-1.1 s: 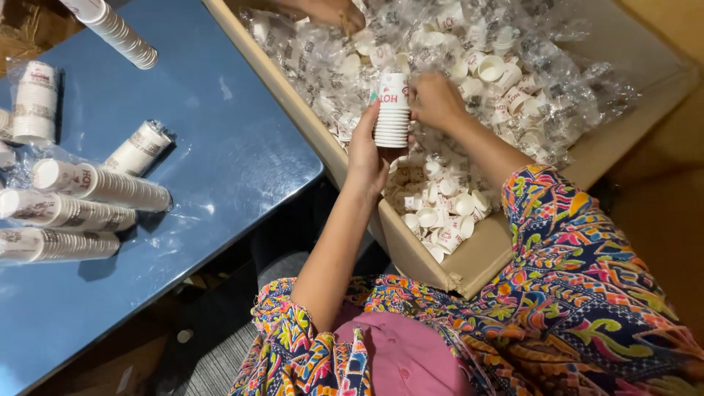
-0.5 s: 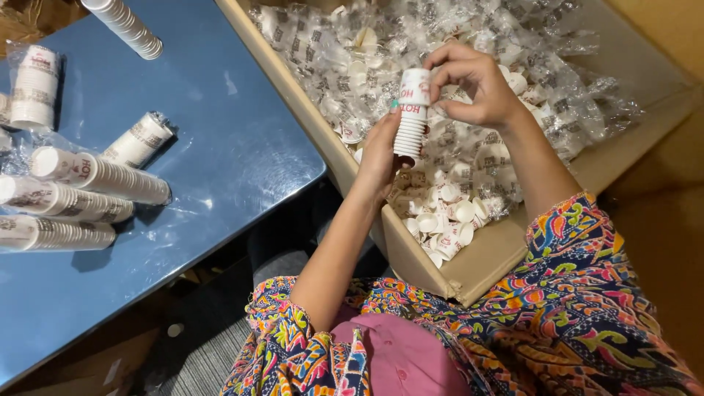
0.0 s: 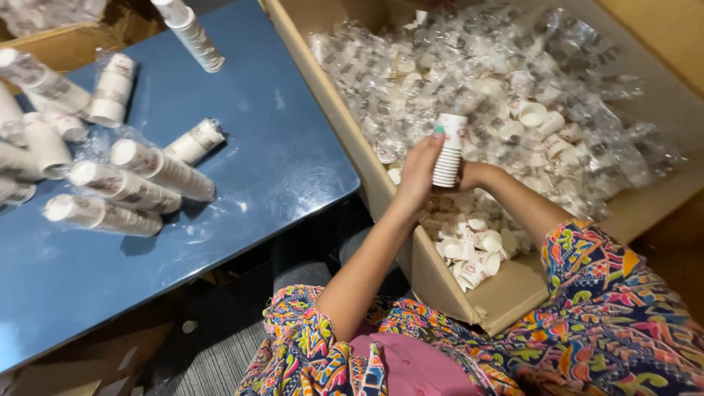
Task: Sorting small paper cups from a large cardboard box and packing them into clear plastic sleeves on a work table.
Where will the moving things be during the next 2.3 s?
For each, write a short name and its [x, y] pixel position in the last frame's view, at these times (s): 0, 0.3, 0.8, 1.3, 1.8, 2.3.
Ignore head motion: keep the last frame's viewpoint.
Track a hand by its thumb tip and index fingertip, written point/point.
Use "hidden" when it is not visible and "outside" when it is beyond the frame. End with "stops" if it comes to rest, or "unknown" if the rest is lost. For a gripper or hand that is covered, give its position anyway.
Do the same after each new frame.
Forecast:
stack of white paper cups: [448, 152] [467, 158] [463, 156] stops
small white paper cup: [452, 125] [473, 134] [467, 134] hidden hidden hidden
small white paper cup: hidden hidden [482, 104] [466, 131] [470, 131] hidden
left hand: [436, 135]/[452, 145] [457, 142]/[472, 154] [454, 137]/[461, 144] [455, 137]/[459, 138] [460, 142]/[462, 146] [454, 140]/[460, 140]
right hand: [436, 187]/[431, 180] [459, 131]/[460, 133] [509, 110]/[504, 108] [495, 115]/[487, 113] [433, 168]/[419, 167] [465, 139]/[447, 97]

